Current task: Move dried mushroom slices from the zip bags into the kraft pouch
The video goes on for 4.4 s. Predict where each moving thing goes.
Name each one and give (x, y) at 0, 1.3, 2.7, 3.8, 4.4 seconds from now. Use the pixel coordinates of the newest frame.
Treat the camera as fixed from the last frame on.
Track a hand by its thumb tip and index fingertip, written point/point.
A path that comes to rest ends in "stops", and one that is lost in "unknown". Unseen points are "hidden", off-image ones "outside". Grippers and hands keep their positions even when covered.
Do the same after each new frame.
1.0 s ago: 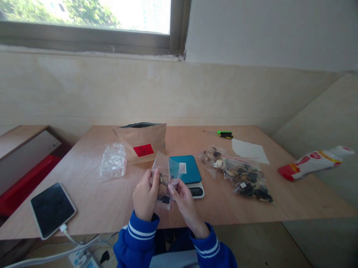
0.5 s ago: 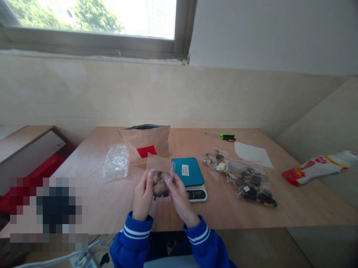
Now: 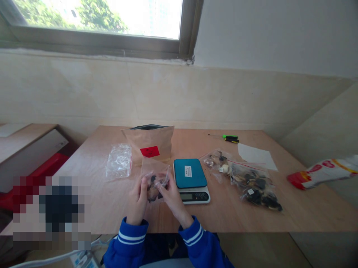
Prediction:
clear zip bag of mushroom slices: (155, 181) (147, 185) (144, 186) stops
handful of dried mushroom slices: hidden (163, 180) (150, 130) hidden hidden
left hand: (146, 178)/(152, 173) (135, 176)/(145, 174) (148, 147)/(148, 146) (144, 146)/(144, 142) (142, 147)/(143, 143)
right hand: (154, 182)/(158, 175) (162, 174)/(164, 175) (151, 133)/(141, 132) (165, 182)/(166, 177) (163, 148)/(158, 143)

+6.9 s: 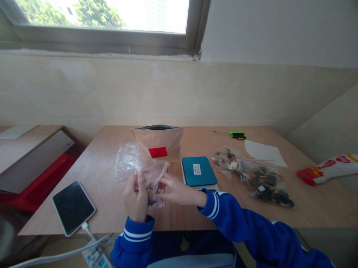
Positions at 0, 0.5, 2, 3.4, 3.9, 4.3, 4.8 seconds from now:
clear zip bag of mushroom slices: (153, 183) (148, 178) (142, 179) stops
handful of dried mushroom slices: (156, 186) (160, 180) (169, 117) (164, 129) (164, 126) hidden hidden
left hand: (141, 174)/(146, 173) (133, 169)/(141, 168) (125, 174)/(133, 174) (126, 176)/(134, 175) (126, 176)/(135, 176) (126, 176)/(135, 176) (117, 176)/(130, 168)
right hand: (152, 201)/(149, 188) (158, 188)/(161, 174) (166, 121)/(163, 112) (154, 133)/(156, 130) (155, 132)/(158, 124) (153, 131)/(161, 140) (153, 166)/(149, 170)

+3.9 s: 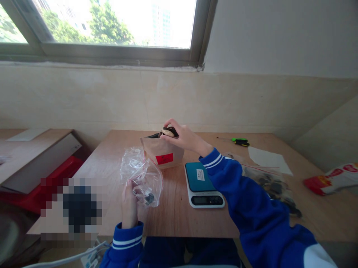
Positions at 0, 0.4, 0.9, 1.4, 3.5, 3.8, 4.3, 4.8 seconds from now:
clear zip bag of mushroom slices: (148, 185) (147, 185) (148, 183) (150, 176) (134, 166) stops
clear zip bag of mushroom slices: (266, 182) (266, 182) (266, 182) (266, 182) (265, 186) (274, 165) (207, 189) (196, 187)
left hand: (132, 179)/(140, 180) (132, 178)/(140, 179) (124, 178)/(136, 171) (134, 176)/(142, 169) (154, 169)/(159, 163) (192, 179)/(196, 174) (205, 194)/(198, 186) (206, 195)/(203, 192)
right hand: (161, 137)/(164, 130) (160, 136)/(166, 144) (159, 169)/(155, 173) (155, 200)/(159, 193) (268, 182)/(269, 180) (281, 171)/(277, 167) (213, 183)/(213, 171) (208, 191)/(195, 173)

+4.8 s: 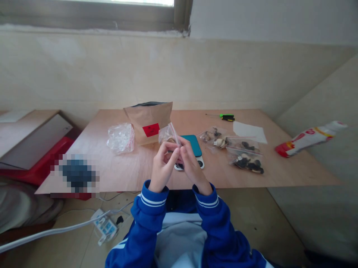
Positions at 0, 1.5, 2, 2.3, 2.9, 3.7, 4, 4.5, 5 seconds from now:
clear zip bag of mushroom slices: (171, 144) (186, 145) (175, 145) (174, 144) (171, 149) (161, 151) (159, 151) (136, 154) (126, 151)
handful of dried mushroom slices: hidden hidden hidden hidden hidden (175, 147) (176, 148) (181, 142) (183, 115)
left hand: (179, 149)/(178, 149) (166, 147)/(171, 152) (167, 145)/(169, 143) (166, 147)/(166, 142) (162, 146)/(166, 146) (152, 146)/(157, 151) (147, 148)/(154, 152) (125, 150)/(128, 155) (149, 119)/(142, 103)
right hand: (181, 147)/(174, 136) (206, 136)/(204, 139) (184, 144)/(183, 142) (175, 148)/(176, 139) (168, 156)/(171, 149) (172, 149)/(171, 143) (171, 150)/(170, 143) (181, 143)/(180, 138) (186, 117)/(182, 112)

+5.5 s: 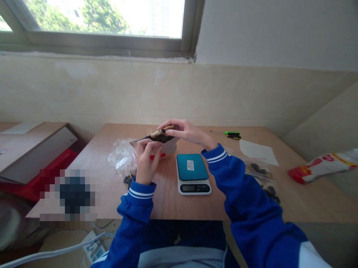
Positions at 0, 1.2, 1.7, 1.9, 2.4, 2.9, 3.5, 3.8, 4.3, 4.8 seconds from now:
clear zip bag of mushroom slices: (129, 176) (138, 175) (141, 176) (141, 177) (143, 178) (144, 175) (143, 176) (144, 176) (144, 176) (141, 176)
kraft pouch with red label: (161, 148) (154, 140) stops
handful of dried mushroom slices: hidden hidden hidden hidden hidden (151, 174) (153, 174) (155, 173) (162, 128) (157, 123)
left hand: (160, 148)/(161, 144) (128, 172)/(127, 172) (129, 172)/(130, 170) (131, 172)/(132, 170) (135, 171)/(136, 170) (133, 171)/(135, 169) (133, 171)/(134, 170) (135, 170)/(136, 170) (135, 171)/(136, 170) (129, 173)/(132, 171)
right hand: (166, 133)/(158, 131) (153, 170)/(145, 170) (147, 182)/(139, 167) (147, 186)/(142, 176) (151, 189)/(147, 180) (151, 175)/(152, 172) (156, 184)/(151, 173) (155, 178)/(154, 171) (162, 131)/(161, 128) (153, 128)/(154, 121)

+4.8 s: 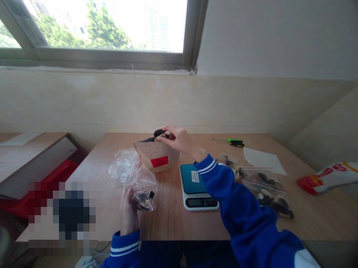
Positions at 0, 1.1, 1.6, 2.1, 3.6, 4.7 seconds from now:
clear zip bag of mushroom slices: (143, 190) (151, 175) (153, 177) (153, 175) (156, 179) (128, 184)
handful of dried mushroom slices: hidden hidden (162, 187) (169, 174) (162, 133) hidden
left hand: (132, 187)/(134, 185) (142, 177)/(145, 177) (144, 172)/(147, 174) (141, 170)/(149, 168) (143, 175)/(152, 176) (110, 184)/(120, 178)
right hand: (157, 139)/(158, 133) (157, 186)/(154, 187) (161, 202)/(155, 186) (170, 175)/(169, 170) (158, 135)/(156, 134) (157, 180)/(156, 180)

